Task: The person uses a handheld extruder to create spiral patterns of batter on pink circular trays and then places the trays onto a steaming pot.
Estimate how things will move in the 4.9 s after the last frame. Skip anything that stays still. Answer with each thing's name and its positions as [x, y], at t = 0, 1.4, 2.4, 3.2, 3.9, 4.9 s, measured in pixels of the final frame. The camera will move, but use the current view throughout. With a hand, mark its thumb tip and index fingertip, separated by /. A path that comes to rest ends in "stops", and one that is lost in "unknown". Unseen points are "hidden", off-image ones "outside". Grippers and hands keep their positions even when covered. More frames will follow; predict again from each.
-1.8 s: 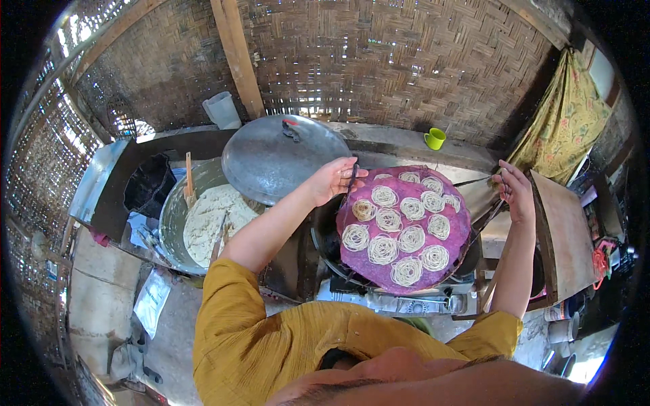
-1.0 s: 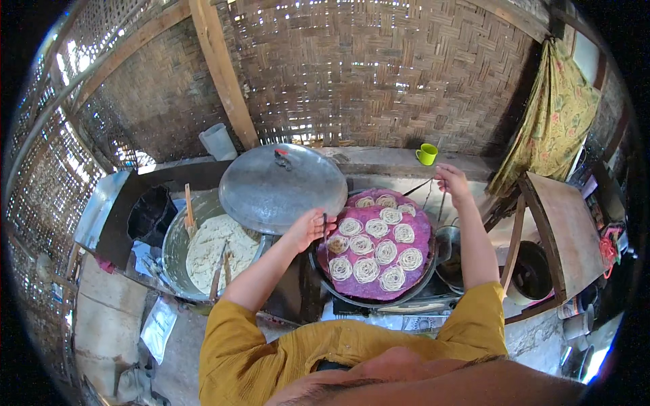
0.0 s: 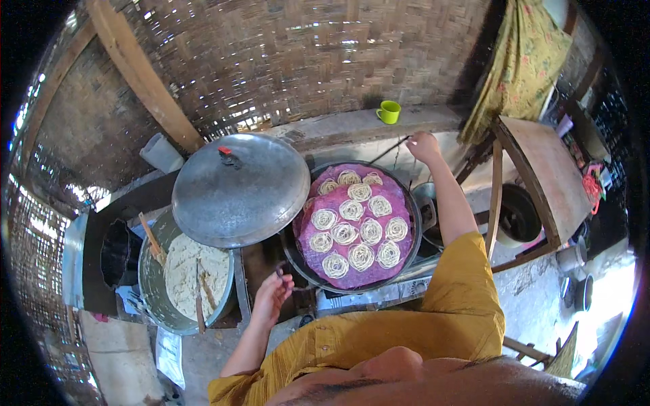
pink-lined steamer tray with batter spirals: [354, 227] [337, 244] hidden hidden hidden hidden
round metal pot lid: [241, 190] [251, 178] [352, 224] [351, 226] [317, 236] [317, 236]
left hand: [280, 282]/[285, 275] [254, 386]/[260, 386] outside [245, 394]/[245, 393] [240, 382]/[231, 378] [194, 405]/[190, 403]
right hand: [406, 141]/[410, 142] [251, 126]/[261, 119] [358, 194]/[366, 189] [353, 195]/[360, 191] [302, 232]/[303, 218] [245, 293]/[247, 300]

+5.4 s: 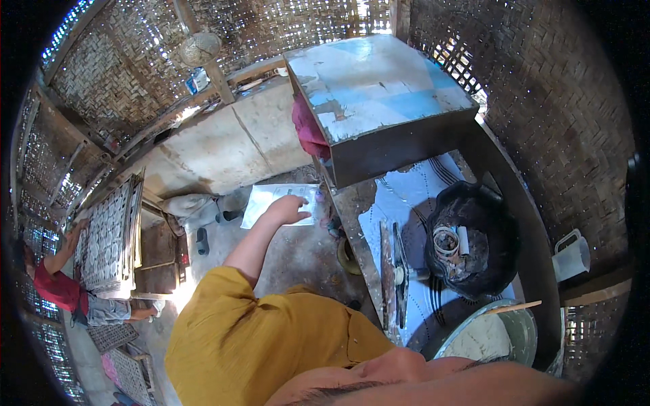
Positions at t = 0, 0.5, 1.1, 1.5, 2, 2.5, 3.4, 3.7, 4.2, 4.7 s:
round woven lattice tray: hidden [376, 367] [431, 352] [477, 333] [481, 254] [456, 263] hidden hidden hidden hidden
pink mesh mat: [308, 128] [303, 132] [317, 143] [304, 120] [246, 117] [471, 177] [472, 232] stops
extruder handle with metal barrel: [399, 274] [399, 274] [399, 274] [399, 274] [399, 274] [399, 274] [399, 274] [399, 274] [401, 271] [455, 363]
wooden extruder handle with plunger: [385, 274] [385, 274] [385, 274] [385, 274] [385, 274] [385, 274] [385, 274] [385, 274] [392, 263] [471, 387]
left hand: [308, 216]/[305, 204] [308, 142]/[302, 136] [325, 186]/[331, 183] [309, 145]/[311, 142] [243, 98]/[245, 90] [471, 238]/[487, 227] [440, 173]/[444, 146] [431, 196]/[428, 165] [431, 193]/[444, 164] [473, 168]/[489, 158]
right hand: [459, 291]/[453, 291] [491, 307]/[489, 308] [468, 373]/[468, 373] [454, 388]/[458, 383] [471, 317]/[473, 323] [504, 276]/[523, 270] [499, 306]/[515, 298] [457, 318]/[463, 321] [380, 322]/[406, 318] [378, 396]/[399, 382]

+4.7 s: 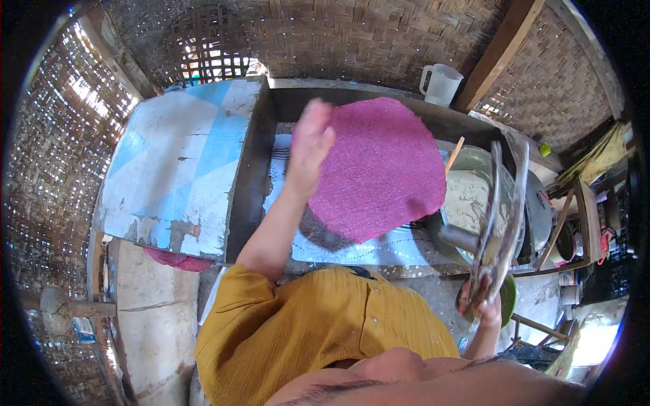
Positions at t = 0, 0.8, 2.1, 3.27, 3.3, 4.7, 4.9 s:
extruder handle with metal barrel: [481, 235] [378, 188] [384, 184] [414, 163] [411, 159] [468, 179] [434, 157]
wooden extruder handle with plunger: [510, 228] [388, 172] [410, 183] [436, 159] [431, 157] [536, 214] [497, 190]
left hand: [327, 133]/[324, 109] [315, 91]/[331, 104] [333, 95]/[357, 105] [369, 182]/[371, 155] [377, 185]/[379, 158] [499, 207]/[507, 177] [474, 175]/[476, 151]
right hand: [478, 306]/[468, 284] [425, 204]/[421, 232] [442, 230]/[435, 220] [455, 205]/[441, 208] [451, 203]/[437, 208] [542, 236]/[547, 227] [487, 231]/[496, 215]

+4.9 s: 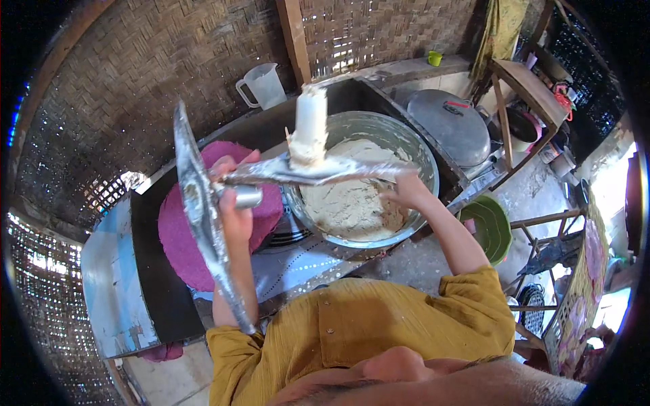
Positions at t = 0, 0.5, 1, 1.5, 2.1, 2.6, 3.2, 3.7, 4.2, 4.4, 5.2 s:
extruder handle with metal barrel: [201, 201] [156, 269] [199, 275] [281, 205] [311, 171] [298, 170] [281, 163] [275, 155] [295, 145] [285, 150] [156, 247]
wooden extruder handle with plunger: [308, 168] [260, 263] [274, 255] [304, 217] [304, 215] [294, 212] [311, 220] [313, 212] [322, 207] [316, 209] [255, 261]
wooden-handled knife: [391, 184] [401, 166] [390, 184] [379, 173] [372, 124] [383, 121] [385, 111] [361, 147] [347, 136] [334, 162] [401, 146]
left hand: [229, 195]/[223, 168] [177, 272]/[179, 248] [244, 263]/[221, 244] [297, 211]/[279, 192] [315, 177]/[300, 169] [301, 174]/[290, 165] [293, 165]/[285, 159] [292, 159]/[287, 148] [304, 159]/[299, 149] [295, 155]/[288, 148] [186, 250]/[173, 227]
right hand: [386, 193]/[386, 169] [417, 165]/[409, 163] [399, 187]/[394, 185] [409, 175]/[398, 171] [365, 146]/[347, 133] [402, 122]/[397, 109] [408, 134]/[405, 123] [371, 170]/[370, 163] [362, 159]/[363, 148] [360, 173]/[360, 164] [333, 247]/[329, 233]

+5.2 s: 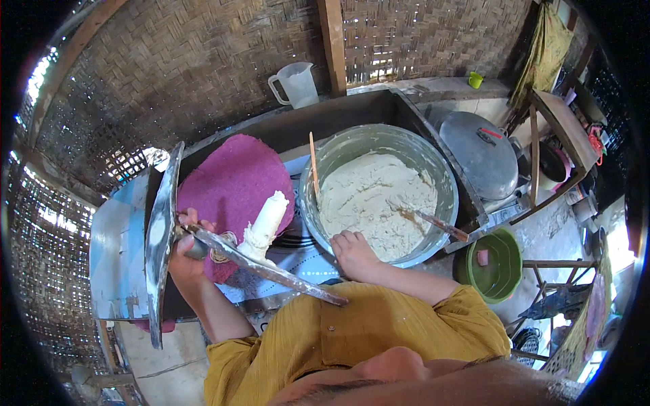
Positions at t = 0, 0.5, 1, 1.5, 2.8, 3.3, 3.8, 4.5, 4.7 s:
extruder handle with metal barrel: [161, 233] [154, 240] [154, 228] [206, 274] [174, 219] [162, 244] [184, 230] [149, 230] [146, 238]
wooden extruder handle with plunger: [254, 264] [247, 271] [268, 246] [344, 207] [173, 205] [156, 207] [184, 205] [151, 214] [150, 224]
left hand: [189, 242]/[181, 217] [183, 253]/[177, 227] [181, 242]/[173, 205] [245, 278]/[224, 213] [194, 231]/[174, 200] [109, 212]/[103, 169] [129, 196]/[135, 194] [99, 211]/[107, 214] [94, 217]/[102, 221]
right hand: [338, 260]/[336, 245] [407, 268]/[391, 262] [422, 250]/[398, 211] [373, 202]/[320, 214] [202, 266]/[190, 200] [214, 225]/[221, 239] [223, 220]/[242, 222] [198, 236]/[213, 214] [201, 247]/[212, 224]

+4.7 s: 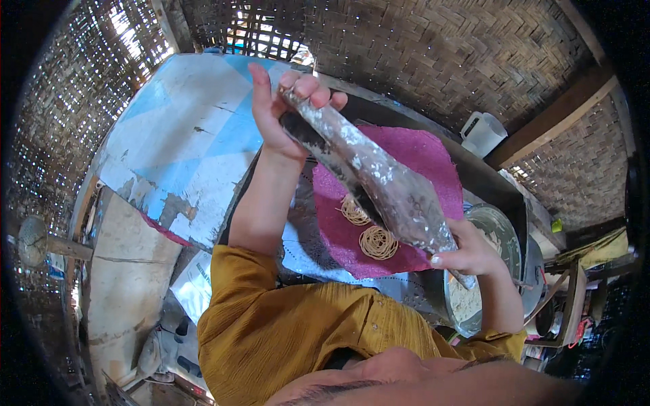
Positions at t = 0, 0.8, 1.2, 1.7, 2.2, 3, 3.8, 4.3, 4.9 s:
extruder handle with metal barrel: [357, 195] [389, 186] [411, 170] [371, 159] [361, 155] [339, 151] [366, 141] [416, 151] [440, 229]
wooden extruder handle with plunger: [394, 191] [420, 193] [444, 173] [401, 142] [387, 146] [373, 147] [397, 147] [443, 152] [460, 215]
left hand: [252, 71]/[280, 94] [387, 179]/[390, 189] [359, 200]/[359, 186] [276, 46]/[332, 34] [274, 68]/[303, 75] [230, 57]/[263, 65] [371, 133]/[377, 146] [344, 161]/[338, 149] [406, 96]/[440, 100]
right hand: [432, 265]/[422, 231] [441, 259]/[434, 224] [455, 243]/[442, 215] [434, 189]/[409, 201] [420, 188]/[413, 194] [412, 202]/[402, 182] [423, 202]/[417, 180] [454, 209]/[445, 205] [481, 255]/[459, 275]

